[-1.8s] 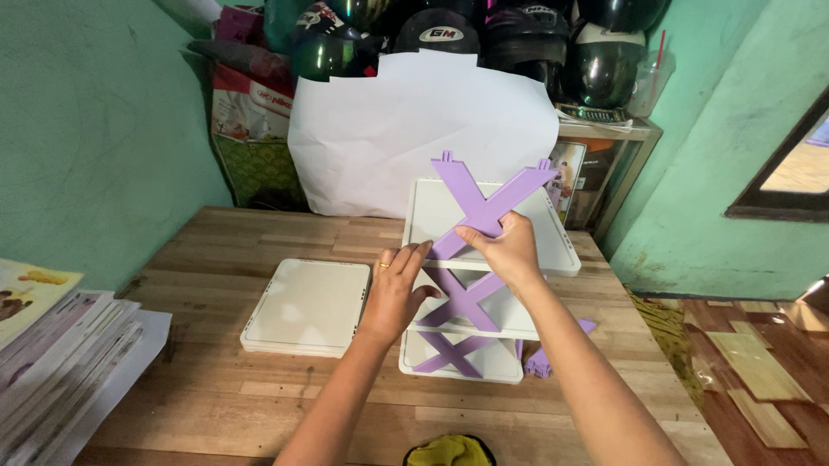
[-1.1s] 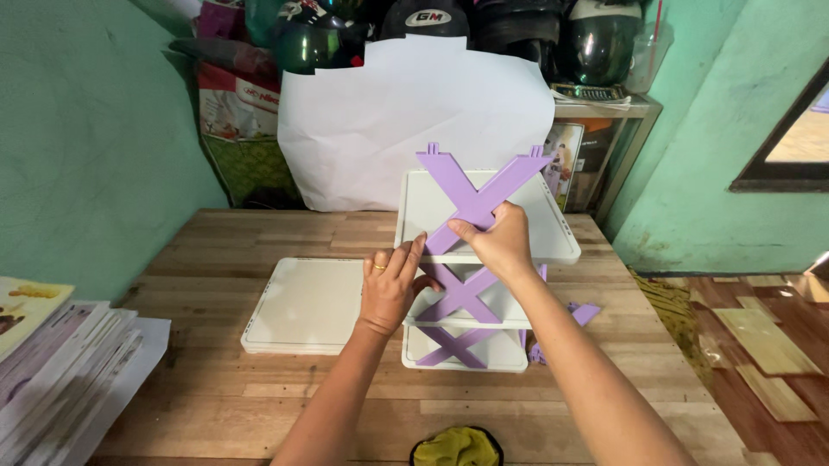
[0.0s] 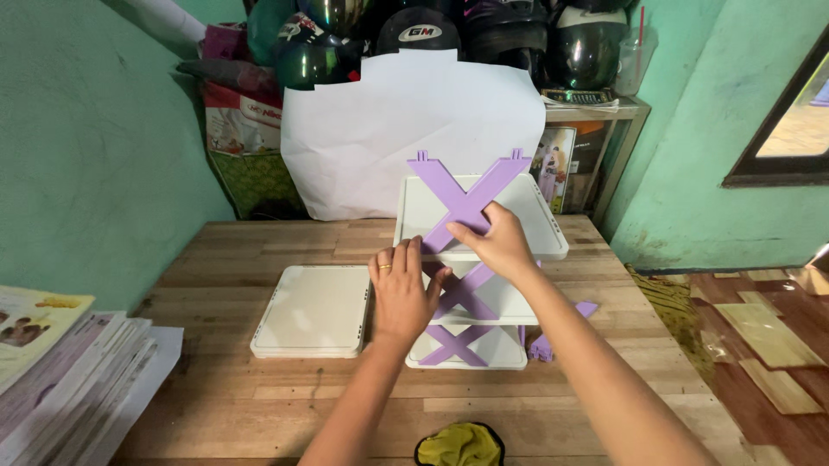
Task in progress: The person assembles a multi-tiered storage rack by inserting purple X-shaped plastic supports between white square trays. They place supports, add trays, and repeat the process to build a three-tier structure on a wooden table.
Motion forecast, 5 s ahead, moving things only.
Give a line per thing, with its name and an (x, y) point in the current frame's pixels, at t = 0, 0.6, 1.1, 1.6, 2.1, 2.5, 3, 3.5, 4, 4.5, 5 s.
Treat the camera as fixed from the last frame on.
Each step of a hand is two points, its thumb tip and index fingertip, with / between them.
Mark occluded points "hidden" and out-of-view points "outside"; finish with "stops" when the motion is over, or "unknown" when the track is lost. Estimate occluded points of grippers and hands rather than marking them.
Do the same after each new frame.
white and purple tiered rack: (470, 281) (474, 282) (475, 283) (484, 280) (491, 277) (489, 277) (464, 276) (470, 276) (463, 273) (486, 287) (479, 290)
purple X-shaped support: (464, 208) (465, 211) (464, 214) (419, 170) stops
purple X-shaped support: (560, 329) (560, 329) (560, 329) (560, 329) (560, 329) (579, 322) (579, 324) (597, 289) (614, 239) (632, 224) (603, 211)
left hand: (448, 269)/(417, 234) (429, 246)/(434, 224) (429, 246)/(433, 226) (441, 264)/(427, 236) (513, 290)/(491, 256) (475, 289)/(469, 246) (436, 283)/(425, 239) (454, 283)/(428, 262) (481, 249)/(463, 249) (432, 258)/(435, 260) (408, 249)/(398, 246)
right hand: (453, 226)/(463, 212) (486, 240)/(487, 231) (485, 241)/(486, 231) (571, 277)/(573, 253) (606, 340)/(608, 330) (594, 357)/(603, 346) (593, 357)/(603, 352) (595, 329)/(603, 326) (597, 292)/(603, 282) (614, 284)/(615, 272) (594, 276)/(596, 258)

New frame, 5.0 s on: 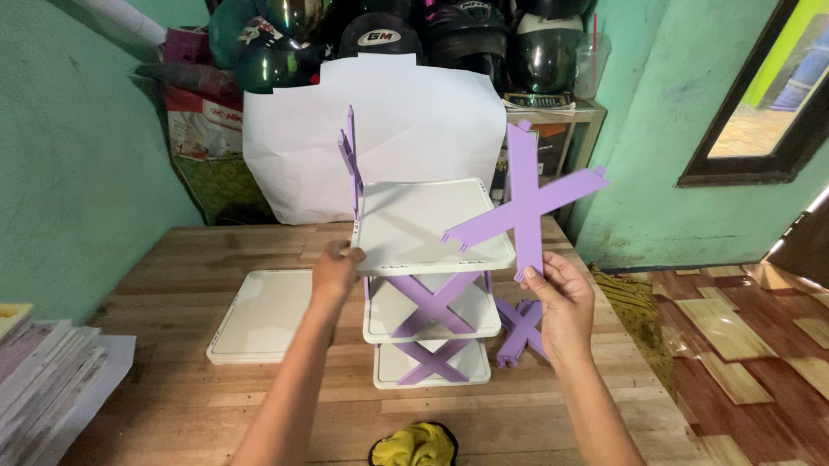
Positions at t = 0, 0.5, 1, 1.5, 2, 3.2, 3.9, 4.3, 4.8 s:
purple X-shaped support: (526, 207) (439, 201) (433, 209) (433, 211) stops
left hand: (356, 250)/(348, 247) (392, 253)/(392, 242) (387, 257)/(388, 251) (388, 259)/(386, 252) (388, 262)/(387, 254) (392, 271)/(384, 245) (381, 283)/(381, 248) (366, 283)/(381, 252) (367, 283)/(381, 254)
right hand: (528, 271)/(532, 254) (473, 250)/(477, 231) (474, 250)/(473, 235) (474, 253)/(473, 238) (474, 254)/(473, 241) (470, 254)/(473, 244) (419, 272)/(395, 230) (413, 274)/(393, 239) (413, 271)/(393, 243)

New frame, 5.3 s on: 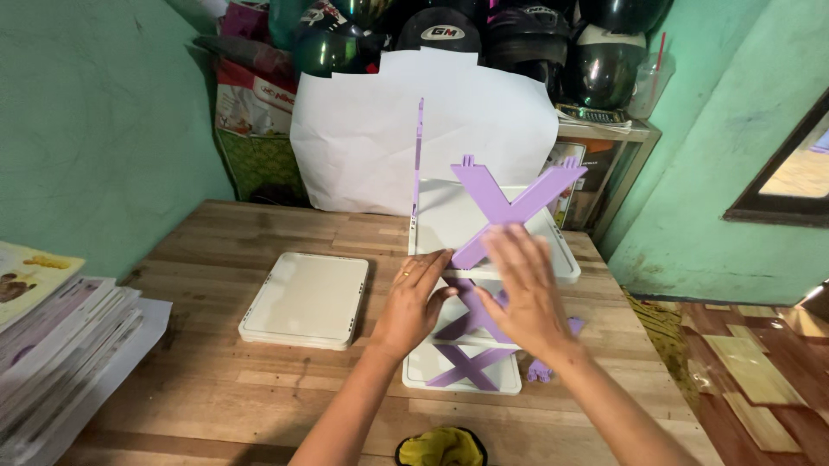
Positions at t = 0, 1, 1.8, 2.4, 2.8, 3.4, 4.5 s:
white and purple tiered rack: (477, 294) (483, 297) (481, 290) (482, 292) (483, 292) (485, 287) (494, 291)
purple X-shaped support: (506, 221) (515, 238) (508, 220) (509, 224) (507, 225) (499, 221) (508, 223)
left hand: (456, 290)/(449, 250) (467, 296)/(454, 261) (486, 276)/(460, 233) (485, 280)/(462, 243) (484, 279)/(461, 245) (489, 285)/(461, 233) (547, 248)/(501, 233)
right hand: (472, 287)/(488, 232) (508, 275)/(537, 251) (497, 243)/(513, 236) (476, 242)/(488, 233) (476, 244)/(486, 235) (558, 224)/(565, 213) (551, 256)/(529, 261)

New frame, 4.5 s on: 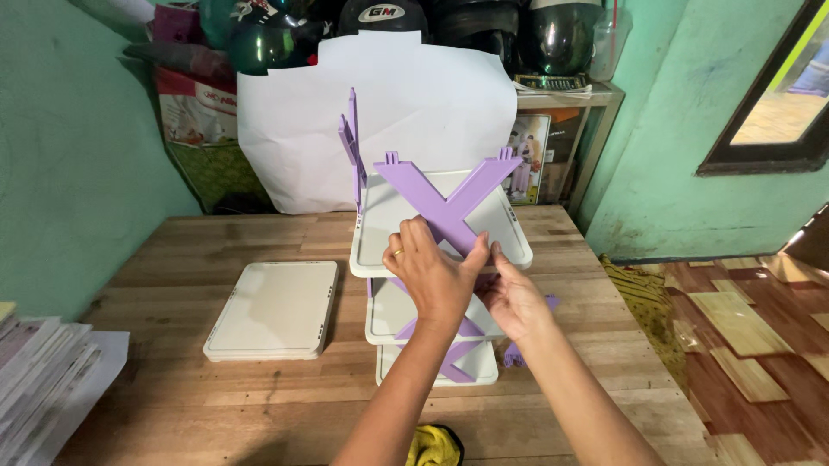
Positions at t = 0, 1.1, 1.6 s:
left hand: (485, 239)/(434, 228) (384, 254)/(352, 246) (388, 250)/(398, 249)
right hand: (499, 244)/(479, 250) (505, 241)/(535, 218) (405, 249)/(417, 232)

